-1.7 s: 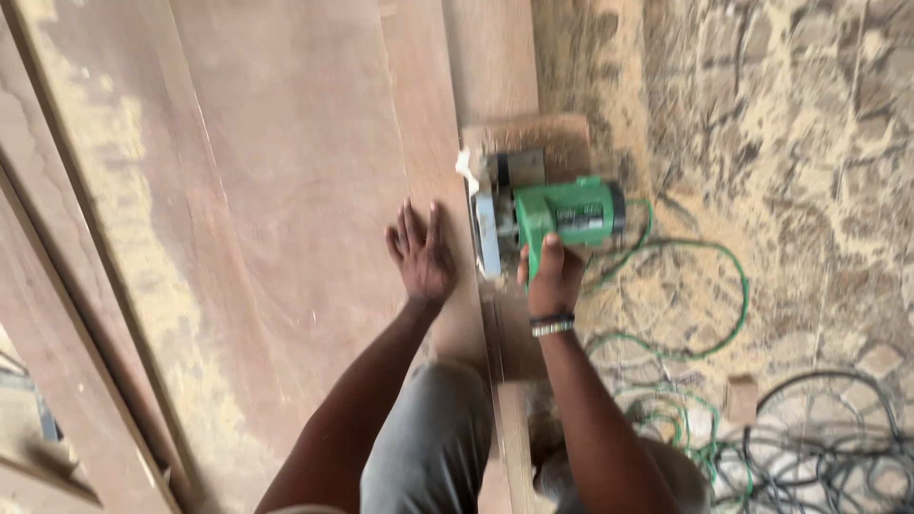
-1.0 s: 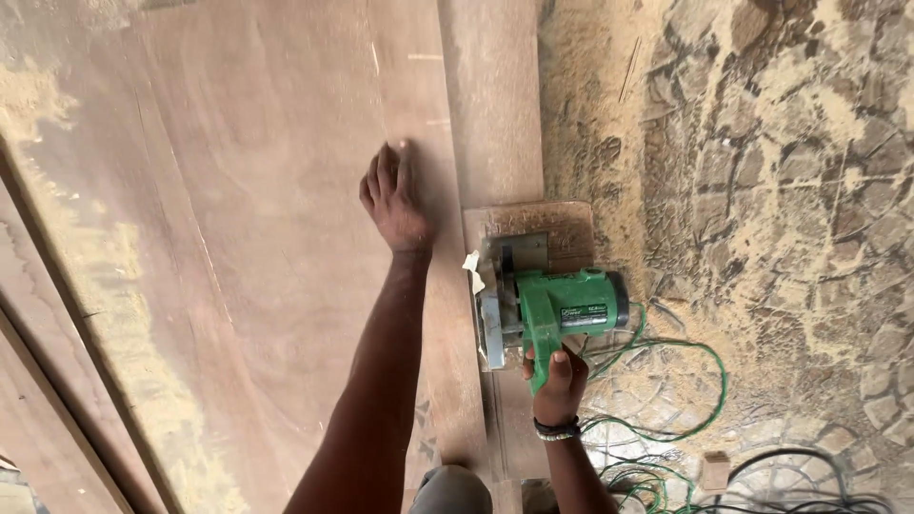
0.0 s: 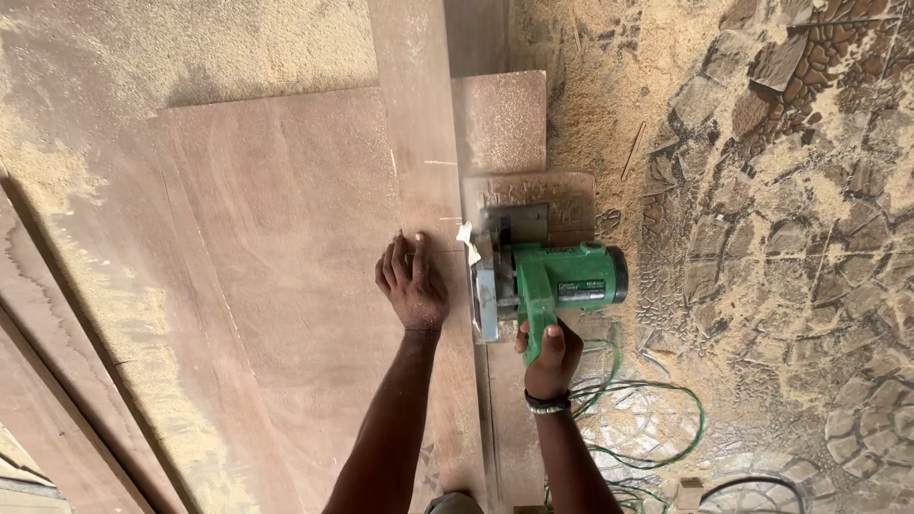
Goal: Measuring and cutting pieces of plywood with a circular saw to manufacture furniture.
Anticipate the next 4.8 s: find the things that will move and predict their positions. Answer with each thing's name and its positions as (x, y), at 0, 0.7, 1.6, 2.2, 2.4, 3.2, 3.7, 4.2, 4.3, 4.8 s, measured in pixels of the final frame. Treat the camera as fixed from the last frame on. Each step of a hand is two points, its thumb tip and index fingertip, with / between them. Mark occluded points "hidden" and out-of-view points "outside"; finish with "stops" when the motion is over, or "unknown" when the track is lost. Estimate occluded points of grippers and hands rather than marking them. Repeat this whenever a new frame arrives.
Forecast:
green circular saw with plywood base: (543, 274) (521, 153) (539, 68) (682, 313) (715, 406) outside stops
long plywood guide strip: (431, 207) (421, 197) (429, 220) (436, 278) (532, 442) (612, 511) (612, 511) (612, 511) (612, 511) (552, 513)
strip of white masking tape: (468, 244) (429, 94) (453, 82) hidden hidden hidden hidden hidden outside outside
left hand: (426, 261)/(417, 233) (425, 257)/(417, 229) (428, 250)/(421, 220) (408, 257)/(399, 228) (413, 262)/(404, 232) (538, 412)/(508, 357) (553, 377)/(519, 314) (545, 379)/(497, 335) (543, 385)/(527, 361) (546, 404)/(540, 389)
right hand: (560, 327)/(525, 326) (563, 226)/(525, 233) (560, 44)/(564, 49) (706, 329)/(690, 323) (673, 355)/(657, 347) (576, 341)/(575, 326) unknown

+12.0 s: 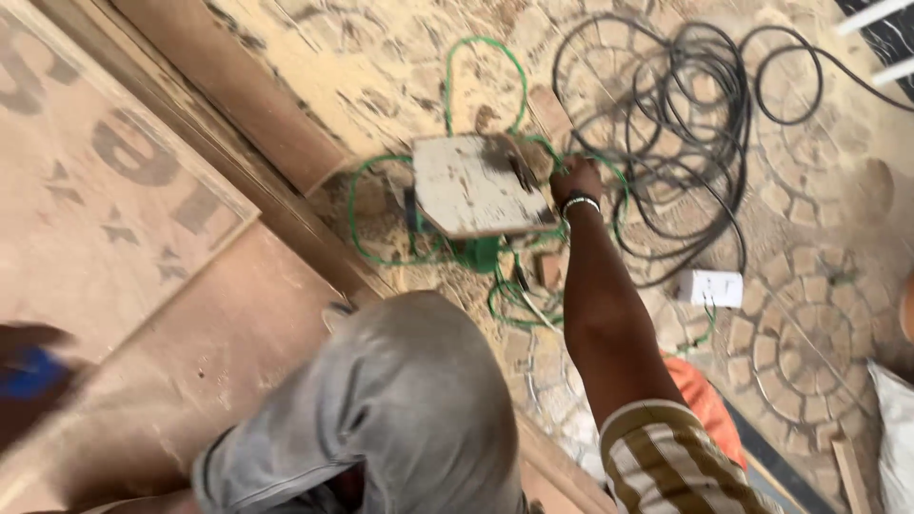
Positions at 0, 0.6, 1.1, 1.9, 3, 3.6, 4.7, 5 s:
green circular saw with plywood base: (478, 200) (478, 200) (478, 200) (478, 200) (497, 153) (241, 406) (125, 355) (133, 369)
blue tape measure: hidden (177, 456) outside stops
small plywood block: (550, 114) (578, 150) (371, 128) outside outside stops
strip of white masking tape: hidden hidden hidden hidden (553, 154) (390, 209) (202, 240) (211, 252)
right hand: (556, 172)/(561, 164) (572, 170)/(600, 142) (430, 147)/(389, 75) (675, 201)/(653, 187) (518, 195)/(503, 207) (430, 245)/(394, 217) (212, 129)/(252, 122) (219, 171)/(252, 139)

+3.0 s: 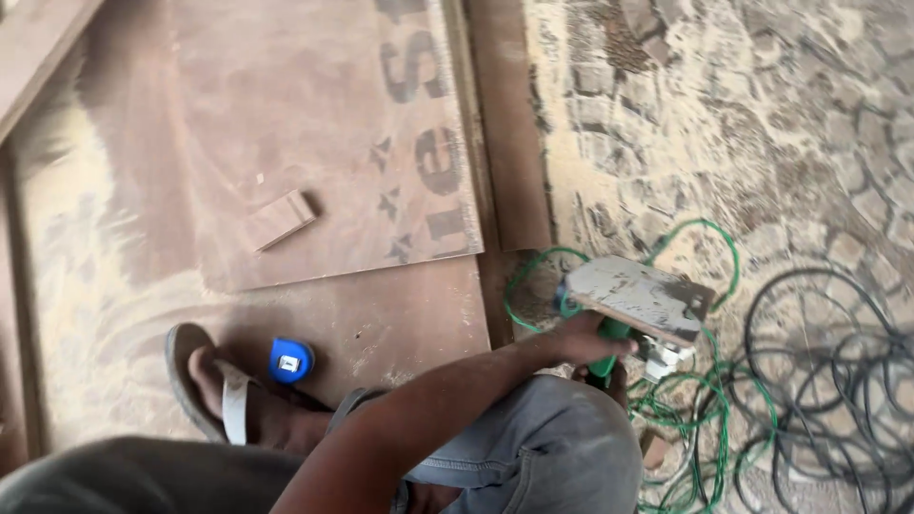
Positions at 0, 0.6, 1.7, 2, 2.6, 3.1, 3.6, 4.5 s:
green circular saw with plywood base: (631, 317) (531, 260) (459, 232) (456, 237) (449, 251) (402, 240) (414, 218) (475, 265)
strip of white masking tape: (663, 360) (594, 261) (488, 230) (491, 235) (477, 253) (415, 239) (420, 211) (503, 266)
left hand: (638, 356)/(622, 328) (515, 295)/(513, 280) (424, 274)/(435, 272) (423, 277)/(432, 274) (408, 293)/(417, 291) (352, 292)/(356, 277) (371, 268)/(371, 254) (429, 279)/(433, 272)
right hand: (613, 387)/(593, 393) (579, 313)/(556, 299) (553, 190)/(553, 202) (543, 203)/(554, 204) (533, 215)/(533, 213) (499, 201)/(485, 210) (487, 201)/(491, 197) (581, 124)/(580, 106)

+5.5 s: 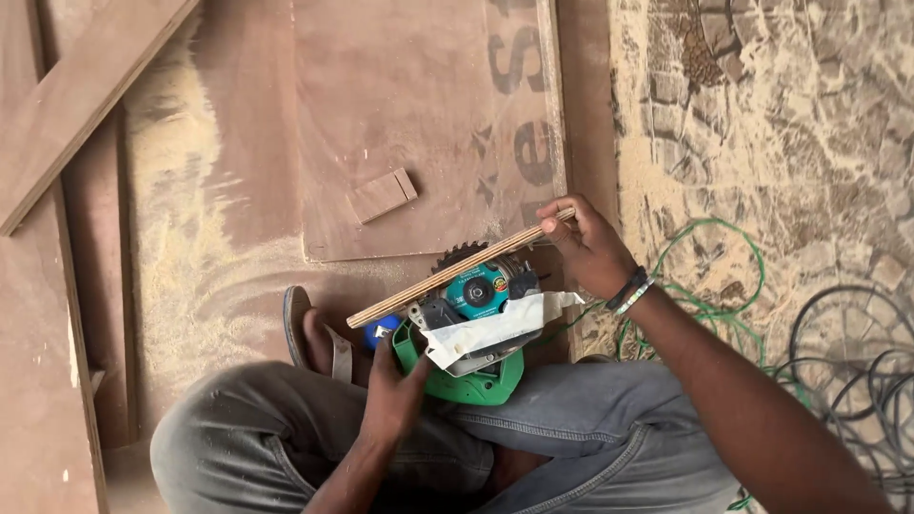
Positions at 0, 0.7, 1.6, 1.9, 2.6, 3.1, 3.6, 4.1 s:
strip of white masking tape: (497, 328) (559, 324) (537, 329) (537, 325) (535, 338) (537, 348) (550, 374) (490, 406)
left hand: (429, 354)/(413, 334) (537, 372)/(561, 288) (533, 353)/(548, 273) (531, 350)/(549, 272) (531, 352)/(549, 269) (533, 371)/(548, 283) (533, 394)/(546, 286) (505, 355)/(494, 225)
right hand: (548, 222)/(548, 214) (562, 267)/(579, 215) (545, 311)/(553, 326) (543, 312)/(559, 315) (543, 346)/(568, 341) (559, 356)/(585, 350) (563, 390)/(595, 378) (524, 477)/(549, 453)

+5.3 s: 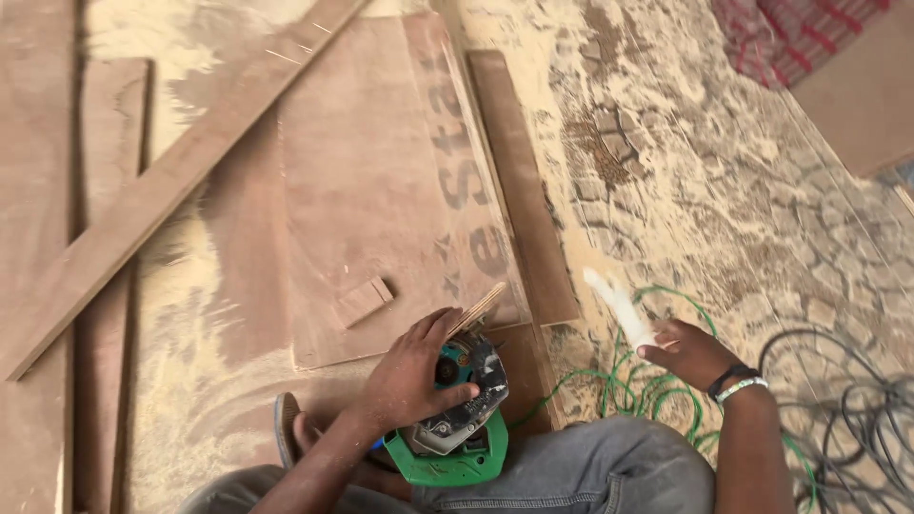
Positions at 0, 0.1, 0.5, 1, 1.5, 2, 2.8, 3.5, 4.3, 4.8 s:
green circular saw with plywood base: (450, 400) (451, 407) (471, 409) (475, 400) (496, 367) (457, 384) (452, 361) (445, 358) (462, 352) (469, 348)
strip of white masking tape: (621, 307) (600, 333) (578, 357) stops
left hand: (476, 395)/(455, 310) (477, 394)/(450, 310) (484, 397)/(441, 310) (402, 398)/(395, 391) (401, 372)/(392, 341) (383, 365)/(385, 353) (433, 340)/(417, 317) (489, 376)/(504, 327) (452, 315)/(417, 273) (439, 320)/(404, 332)
right hand: (642, 346)/(656, 336) (627, 339)/(646, 306) (523, 316)/(510, 286) (537, 313)/(533, 292) (570, 295)/(565, 289) (541, 327)/(540, 311) (545, 306)/(554, 288) (531, 309)/(530, 288) (533, 317)/(534, 318) (523, 302)/(524, 302)

